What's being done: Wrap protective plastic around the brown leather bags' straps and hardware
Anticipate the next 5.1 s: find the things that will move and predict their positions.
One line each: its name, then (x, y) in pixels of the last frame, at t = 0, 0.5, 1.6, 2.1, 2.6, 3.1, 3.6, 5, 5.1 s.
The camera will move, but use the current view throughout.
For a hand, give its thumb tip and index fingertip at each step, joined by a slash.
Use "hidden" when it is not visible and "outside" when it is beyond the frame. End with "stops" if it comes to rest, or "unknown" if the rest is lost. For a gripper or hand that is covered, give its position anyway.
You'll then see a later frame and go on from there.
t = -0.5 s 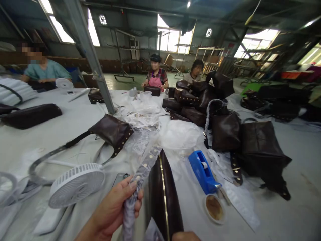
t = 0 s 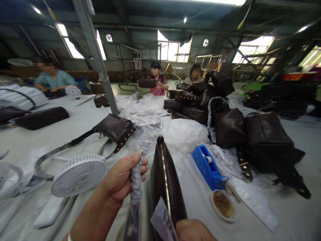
brown leather bag with plastic-sleeved strap: (166, 191) outside hidden outside outside outside outside hidden hidden
left hand: (145, 156)/(142, 158) outside unknown

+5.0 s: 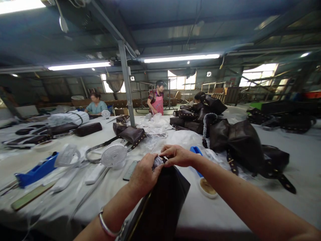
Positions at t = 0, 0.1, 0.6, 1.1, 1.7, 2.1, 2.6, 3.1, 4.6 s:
brown leather bag with plastic-sleeved strap: (163, 201) (163, 201) (164, 203) (164, 205) (162, 207) (162, 206) (161, 214) (160, 219) (153, 220)
left hand: (160, 165)/(159, 157) (160, 164)/(160, 157) (163, 167)/(163, 160) (164, 171)/(161, 165) (161, 170)/(162, 161) (164, 170)/(166, 160) (163, 168)/(165, 160) (163, 171)/(163, 158) (144, 187)/(146, 178)
right hand: (165, 168)/(157, 159) (164, 168)/(157, 160) (164, 170)/(158, 161) (165, 167)/(162, 164) (164, 167)/(161, 165) (165, 168)/(162, 172) (165, 169)/(162, 174) (163, 168)/(164, 172) (150, 188)/(146, 177)

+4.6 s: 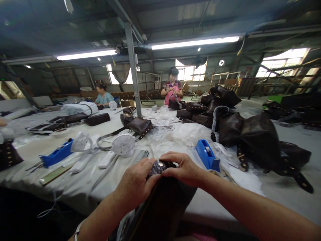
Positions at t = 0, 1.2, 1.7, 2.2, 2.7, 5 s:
brown leather bag with plastic-sleeved strap: (166, 204) (163, 195) (163, 187) (170, 188) (175, 184) (165, 216)
left hand: (156, 173)/(158, 165) (131, 187)/(139, 184) (152, 159)/(150, 160) (161, 136)/(160, 140) (172, 139)/(168, 147) outside/(161, 229)
right hand: (162, 175)/(158, 164) (176, 141)/(177, 142) (174, 141)/(183, 128) (176, 140)/(178, 129) (187, 148)/(187, 143) (163, 177)/(167, 190)

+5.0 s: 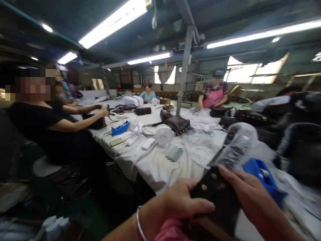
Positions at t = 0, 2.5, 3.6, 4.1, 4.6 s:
brown leather bag with plastic-sleeved strap: (221, 201) (211, 169) (218, 169) (218, 171) (216, 169)
left hand: (219, 215)/(215, 209) (212, 190)/(208, 181) (224, 185)/(222, 190) (219, 203)/(218, 209) (224, 206)/(230, 212)

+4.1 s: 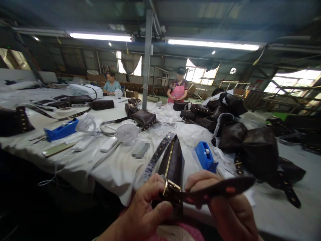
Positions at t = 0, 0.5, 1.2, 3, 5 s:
brown leather bag with plastic-sleeved strap: (172, 169) (171, 165) (169, 182) (176, 179) (161, 182)
left hand: (171, 203)/(172, 207) (176, 204)/(181, 208) (172, 192)/(171, 198) unknown
right hand: (219, 196)/(195, 192) (171, 174)/(166, 166) (174, 146)/(176, 143) (191, 144)/(192, 142) unknown

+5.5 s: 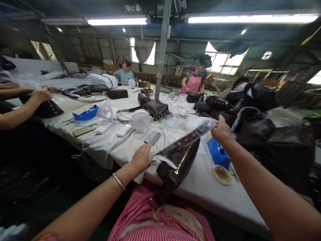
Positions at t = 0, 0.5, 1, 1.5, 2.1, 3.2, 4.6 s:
brown leather bag with plastic-sleeved strap: (180, 162) (181, 157) (181, 155) (182, 155) (182, 156) (186, 154) (182, 155)
left hand: (156, 158)/(155, 148) (169, 167)/(168, 162) (180, 163)/(182, 164) (179, 173)/(184, 167) (178, 171)/(183, 167) (186, 162)/(187, 165) (185, 154)/(185, 160)
right hand: (211, 124)/(218, 115) (180, 186)/(169, 172) (181, 160)/(181, 157) (192, 161)/(187, 158) (192, 174)/(194, 176) (193, 168)/(193, 164) (195, 167)/(194, 163)

